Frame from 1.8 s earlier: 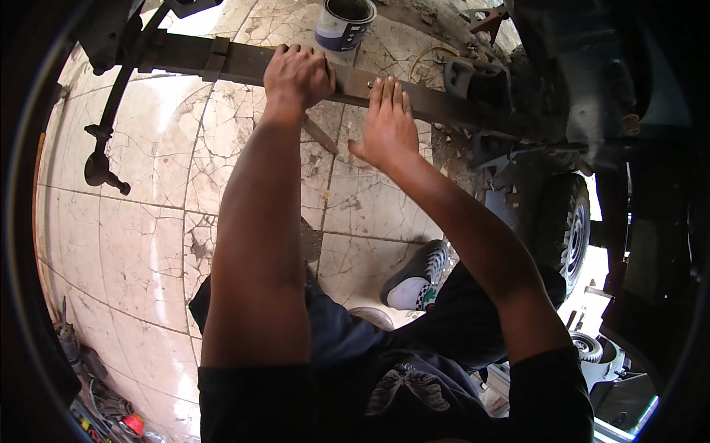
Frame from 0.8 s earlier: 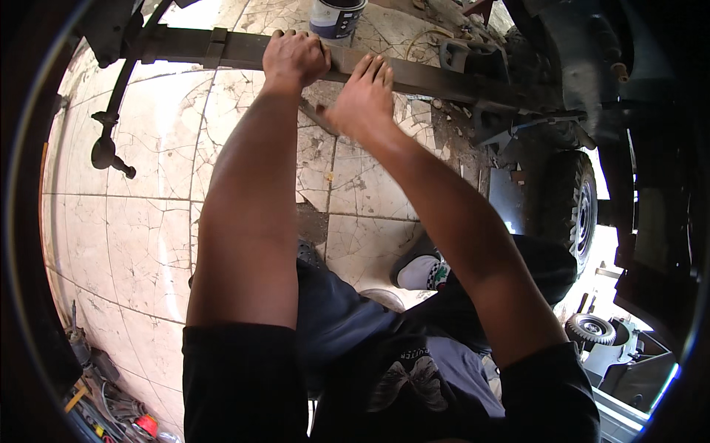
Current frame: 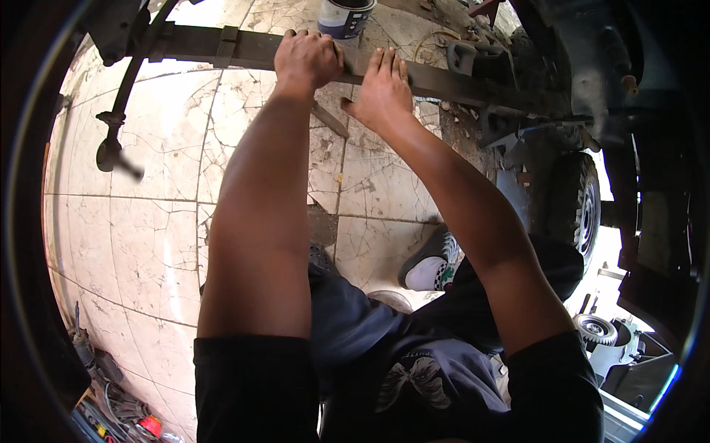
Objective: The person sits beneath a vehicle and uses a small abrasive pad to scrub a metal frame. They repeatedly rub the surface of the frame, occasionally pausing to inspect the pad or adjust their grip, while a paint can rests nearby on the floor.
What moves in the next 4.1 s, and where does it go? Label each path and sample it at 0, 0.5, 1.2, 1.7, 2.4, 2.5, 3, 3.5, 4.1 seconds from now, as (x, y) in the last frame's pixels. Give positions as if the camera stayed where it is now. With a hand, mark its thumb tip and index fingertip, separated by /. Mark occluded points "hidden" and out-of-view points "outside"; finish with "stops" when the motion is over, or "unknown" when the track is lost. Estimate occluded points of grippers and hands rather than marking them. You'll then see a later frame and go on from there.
small brown abrasive pad: (387, 66) (385, 75) (385, 72) (377, 62) (372, 60) (374, 66) (375, 60) (359, 55) (390, 75)
right hand: (344, 100)/(385, 47) (362, 126)/(376, 66) (360, 122)/(378, 63) (334, 102)/(370, 46) (332, 104)/(363, 45) (340, 111)/(363, 50) (343, 106)/(362, 44) (331, 98)/(350, 42) (400, 66)/(394, 61)

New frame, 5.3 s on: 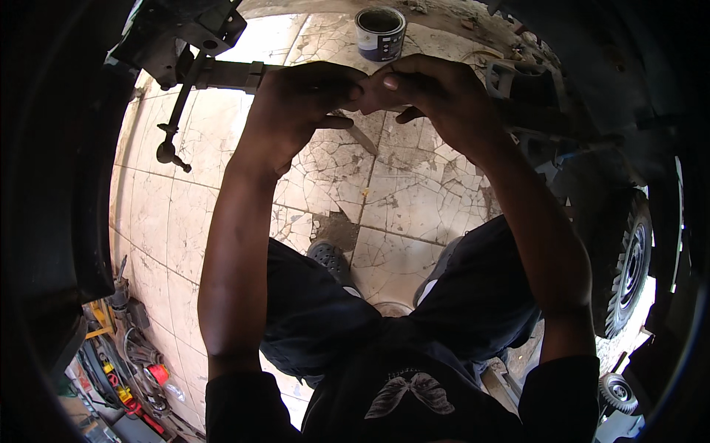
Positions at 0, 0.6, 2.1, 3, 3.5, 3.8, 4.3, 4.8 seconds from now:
small brown abrasive pad: (375, 93) (373, 99) (404, 98) (387, 95) (400, 98) (387, 95) (385, 94) (415, 101)
left hand: (352, 92)/(359, 79) (366, 92)/(371, 82) (335, 106)/(321, 66) (337, 105)/(330, 65) stops
right hand: (387, 83)/(384, 78) (377, 90)/(367, 86) (402, 103)/(398, 96) (384, 100)/(378, 93) (398, 102)/(393, 94) (387, 98)/(380, 92) (387, 98)/(379, 94) (411, 105)/(404, 98)

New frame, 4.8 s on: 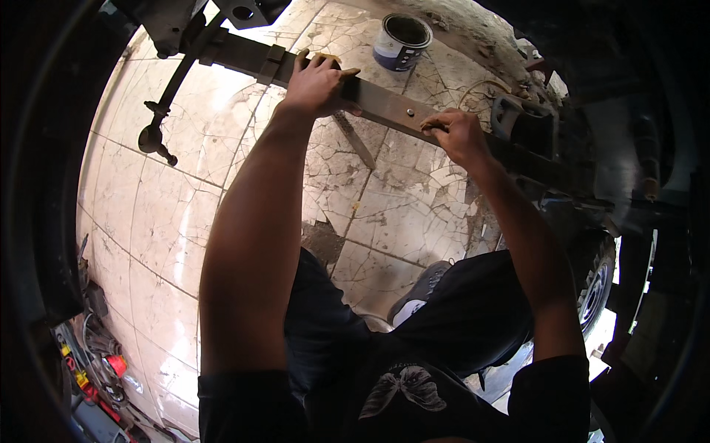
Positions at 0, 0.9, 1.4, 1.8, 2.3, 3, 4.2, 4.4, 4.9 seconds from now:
small brown abrasive pad: (433, 126) (415, 116) (436, 128) (392, 107) (435, 126) (441, 132) (391, 111) (429, 125) (389, 106)
right hand: (428, 129)/(422, 121) (412, 121)/(408, 113) (430, 130)/(427, 123) (393, 109)/(386, 100) (429, 130)/(427, 122) (436, 133)/(434, 126) (389, 111)/(383, 103) (424, 125)/(419, 116) (389, 109)/(384, 101)

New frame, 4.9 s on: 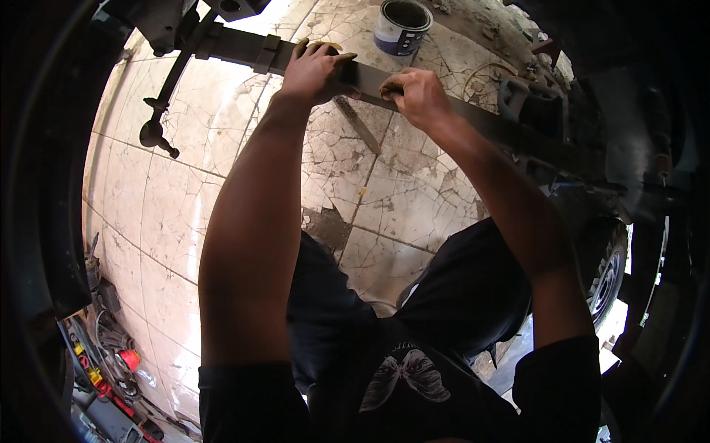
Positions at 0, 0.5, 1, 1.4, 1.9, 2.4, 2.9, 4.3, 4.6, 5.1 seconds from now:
small brown abrasive pad: (390, 91) (434, 107) (406, 98) (413, 102) (451, 117) (393, 95) (412, 102) (449, 113) (396, 97) (460, 138)
left hand: (354, 95)/(356, 52) (355, 97)/(354, 53) (355, 98)/(356, 52) (355, 96)/(355, 54) (357, 98)/(357, 55) (356, 96)/(357, 54) (356, 97)/(360, 55) (356, 95)/(363, 56) (359, 93)/(366, 54) (369, 91)/(371, 57)
right hand: (392, 94)/(385, 86) (428, 108)/(424, 102) (403, 99)/(399, 92) (409, 103)/(404, 95) (444, 118)/(440, 110) (393, 97)/(390, 89) (410, 103)/(405, 95) (440, 116)/(436, 107) (391, 101)/(389, 93) (465, 142)/(460, 133)

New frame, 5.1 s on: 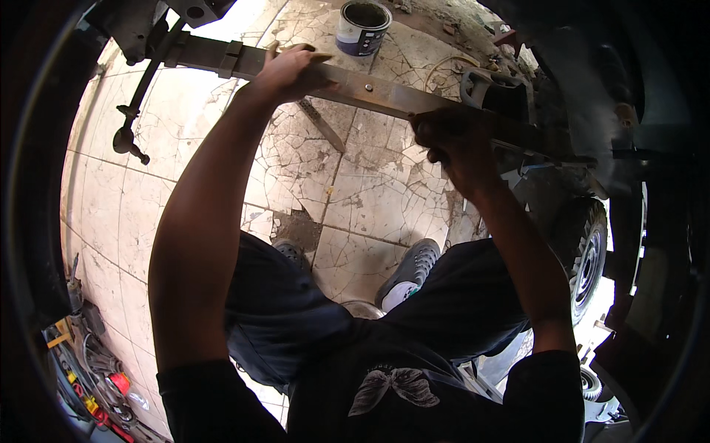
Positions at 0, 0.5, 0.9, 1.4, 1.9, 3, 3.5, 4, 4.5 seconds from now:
small brown abrasive pad: (419, 123) (406, 99) (399, 88) (392, 93) (391, 99) (396, 89) (402, 88) (406, 86) (397, 82)
left hand: (332, 88)/(332, 56) (366, 92)/(364, 89) (316, 62)/(310, 55) (317, 60)/(308, 61) (318, 59)/(308, 60) stops
right hand: (424, 126)/(420, 119) (406, 106)/(402, 90) (391, 94)/(390, 85) (387, 95)/(384, 86) (389, 103)/(386, 95) (392, 91)/(386, 80) (395, 90)/(389, 82) (396, 89)/(392, 81) (386, 85)/(385, 76)

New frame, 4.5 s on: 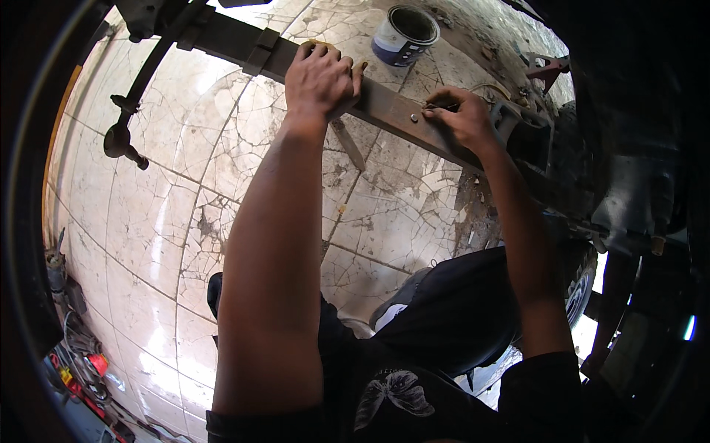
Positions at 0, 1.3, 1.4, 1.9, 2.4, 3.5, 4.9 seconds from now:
small brown abrasive pad: (436, 110) (417, 95) (400, 90) (409, 92) (405, 113) (392, 105) (410, 119)
right hand: (423, 111)/(423, 100) (408, 102)/(406, 89) (397, 98)/(394, 85) (402, 100)/(403, 87) (402, 111)/(395, 102) (389, 110)/(381, 100) (409, 121)/(402, 113)

